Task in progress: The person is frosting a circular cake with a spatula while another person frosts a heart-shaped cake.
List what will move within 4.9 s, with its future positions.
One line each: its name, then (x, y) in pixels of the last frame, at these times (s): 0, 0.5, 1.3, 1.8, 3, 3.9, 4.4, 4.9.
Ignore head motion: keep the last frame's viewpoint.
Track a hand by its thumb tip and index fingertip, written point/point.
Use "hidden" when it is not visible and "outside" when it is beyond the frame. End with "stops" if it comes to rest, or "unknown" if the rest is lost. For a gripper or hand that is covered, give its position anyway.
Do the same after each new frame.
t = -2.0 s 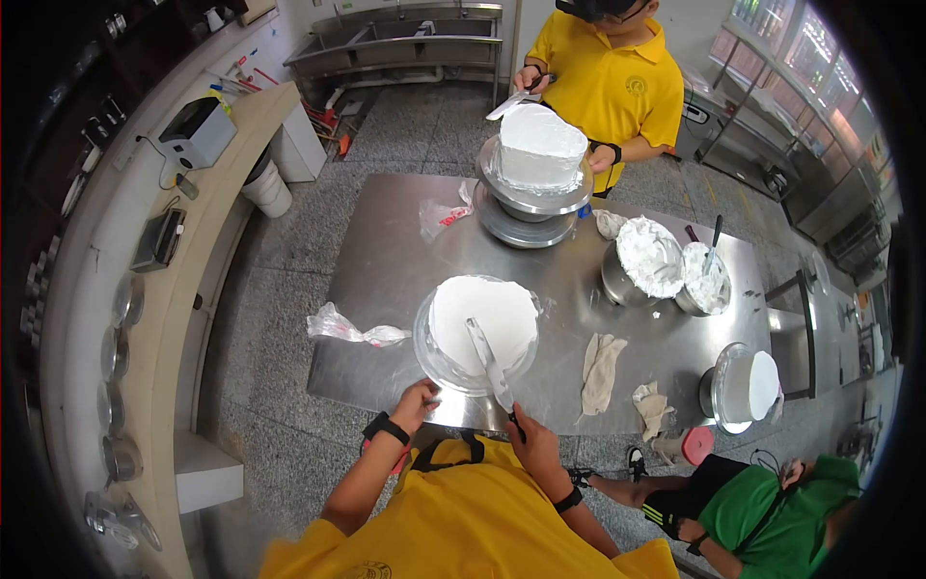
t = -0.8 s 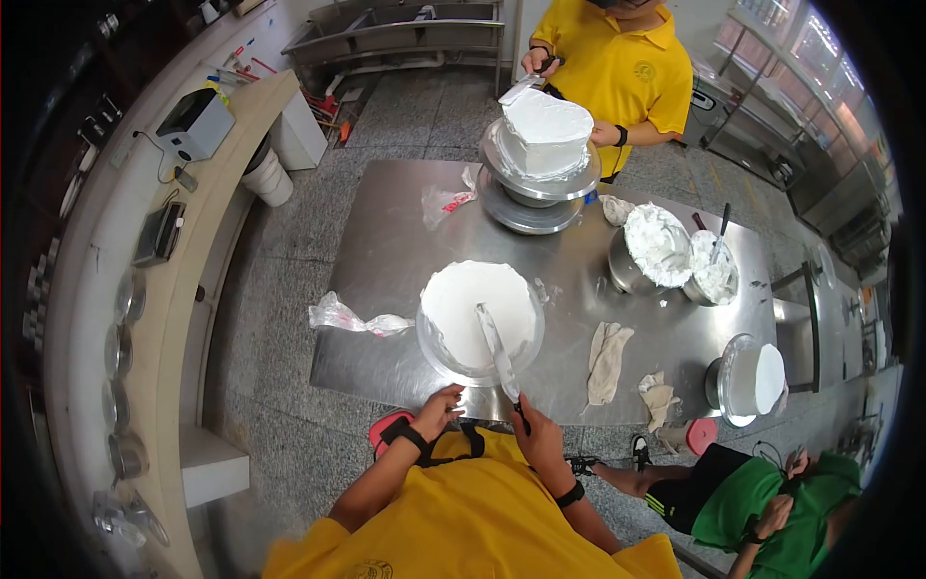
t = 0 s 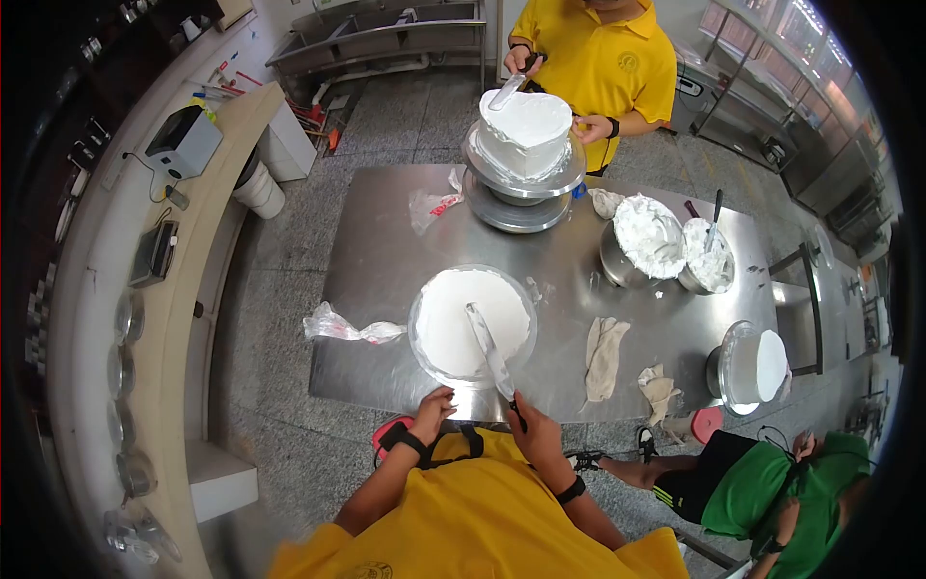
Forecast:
icing spatula with black handle: (496, 363) (491, 370) (491, 365) (499, 358) (493, 361) (479, 364) (475, 372) (485, 352)
left hand: (451, 404)/(458, 386) (415, 365)/(422, 361) (441, 390)/(447, 383) (426, 376)/(433, 370) (458, 402)/(466, 392) (434, 387)/(437, 380) (427, 387)/(431, 374) (436, 392)/(441, 382)

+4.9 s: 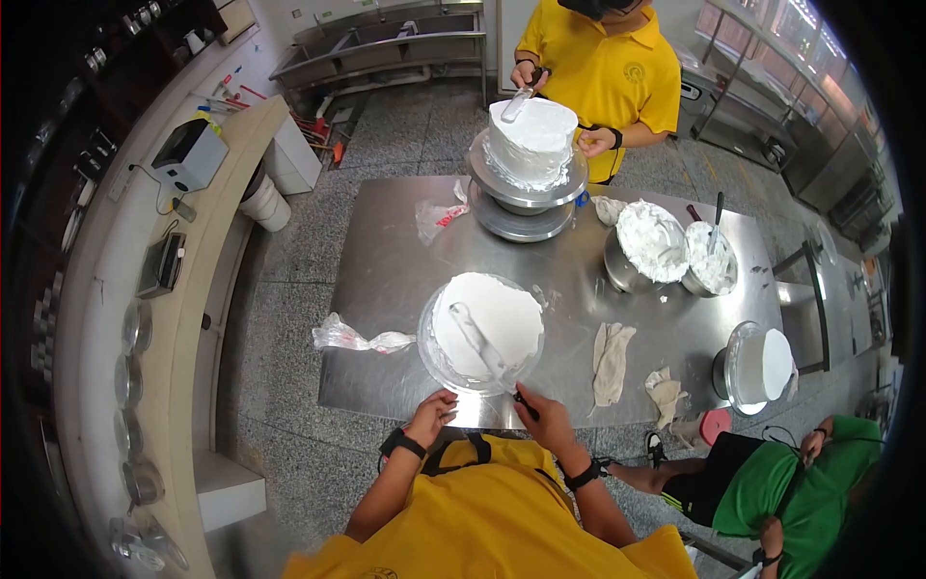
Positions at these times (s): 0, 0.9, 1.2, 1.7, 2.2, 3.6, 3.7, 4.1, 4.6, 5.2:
icing spatula with black handle: (493, 359) (510, 344) (500, 349) (482, 355) (461, 378) (515, 336) (510, 341) (452, 393) (503, 342) (496, 355)
left hand: (446, 401)/(450, 390) (453, 402)/(456, 391) (441, 389)/(445, 380) (456, 402)/(460, 391) (430, 386)/(436, 374) (444, 397)/(449, 385) (438, 395)/(443, 382) (463, 411)/(470, 401) (430, 388)/(436, 373) (447, 402)/(454, 392)
right hand: (517, 403)/(519, 380) (528, 390)/(532, 370) (519, 393)/(523, 374) (506, 399)/(508, 377) (495, 415)/(493, 393) (533, 377)/(536, 359) (531, 382)/(533, 364) (490, 427)/(485, 406) (524, 383)/(527, 363) (518, 398)/(520, 377)

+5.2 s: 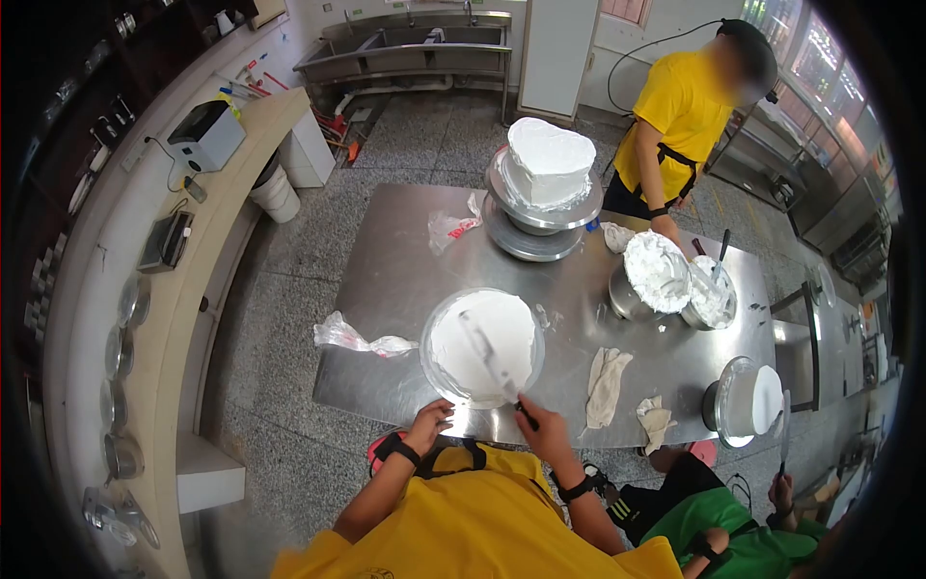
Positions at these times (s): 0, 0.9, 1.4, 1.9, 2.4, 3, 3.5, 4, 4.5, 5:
icing spatula with black handle: (498, 369) (510, 360) (458, 406) (525, 360) (472, 409) (479, 411) (507, 361) (452, 403) (508, 355) (461, 392)
left hand: (443, 411)/(451, 402) (438, 403)/(442, 391) (461, 417)/(468, 407) (429, 405)/(434, 390) (428, 396)/(436, 384) (440, 400)/(445, 393) (444, 410)/(451, 401) (430, 401)/(435, 387) (453, 418)/(460, 405) (433, 411)/(439, 402)
right hand: (516, 413)/(519, 392) (527, 403)/(532, 384) (492, 443)/(489, 424) (542, 403)/(545, 385) (510, 431)/(509, 411) (509, 446)/(505, 425) (527, 402)/(531, 382) (490, 433)/(488, 412) (525, 397)/(530, 379) (499, 426)/(492, 410)

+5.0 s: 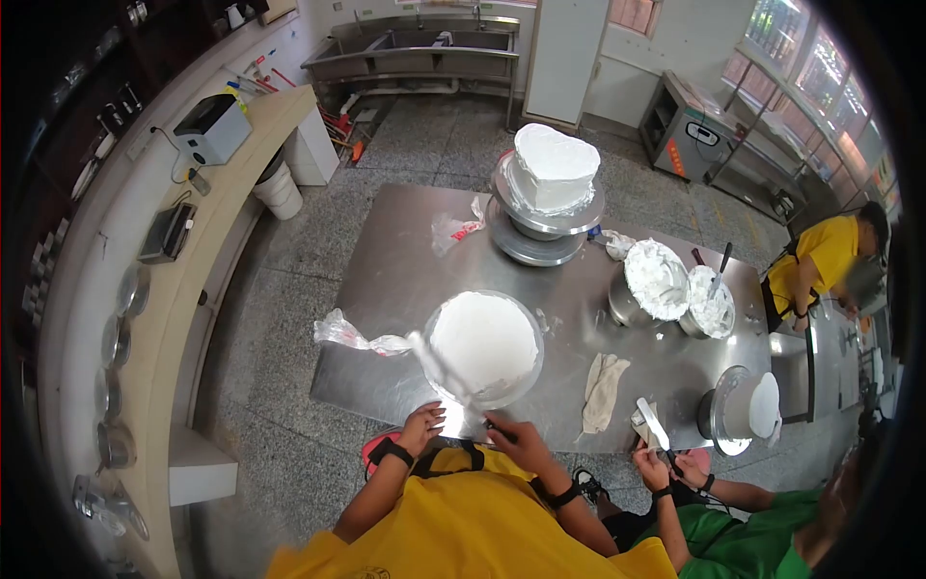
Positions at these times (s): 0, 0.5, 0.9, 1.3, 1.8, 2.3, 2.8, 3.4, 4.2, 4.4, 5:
icing spatula with black handle: (460, 391) (611, 319) (653, 298) (644, 335) (622, 392) (673, 295) (647, 337) (589, 375) (516, 398) (512, 404) (490, 386)
left hand: (431, 411)/(436, 402) (408, 418)/(411, 407) (414, 420)/(414, 407) (420, 420)/(422, 407) (420, 420)/(422, 407) (419, 420)/(422, 412) (421, 418)/(422, 407) (410, 399)/(414, 393) (417, 341)/(423, 352) (420, 344)/(425, 349) (414, 361)/(426, 368)
right hand: (497, 426)/(491, 410) (614, 349)/(608, 338) (646, 313)/(642, 327) (632, 352)/(623, 365) (601, 420)/(593, 426) (655, 325)/(661, 324) (628, 380)/(633, 376) (581, 423)/(587, 411) (505, 452)/(521, 436) (502, 453)/(517, 437) (488, 435)/(498, 420)

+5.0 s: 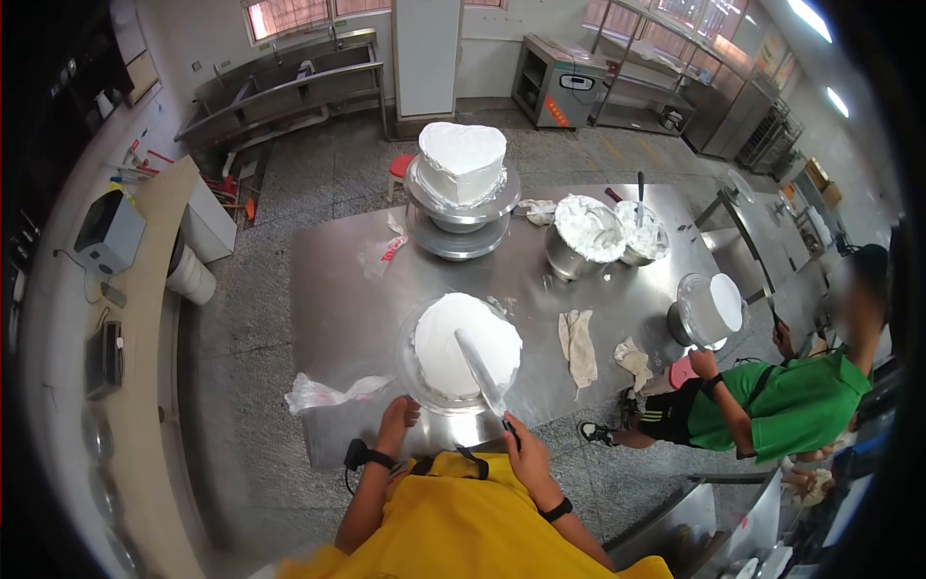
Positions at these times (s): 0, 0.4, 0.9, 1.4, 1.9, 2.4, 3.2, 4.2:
left hand: (400, 392)/(412, 394) (400, 382)/(412, 387) (412, 404)/(419, 396) (403, 394)/(411, 385) (407, 399)/(414, 383) (427, 420)/(432, 410) (431, 428)/(440, 413) (405, 394)/(411, 381)

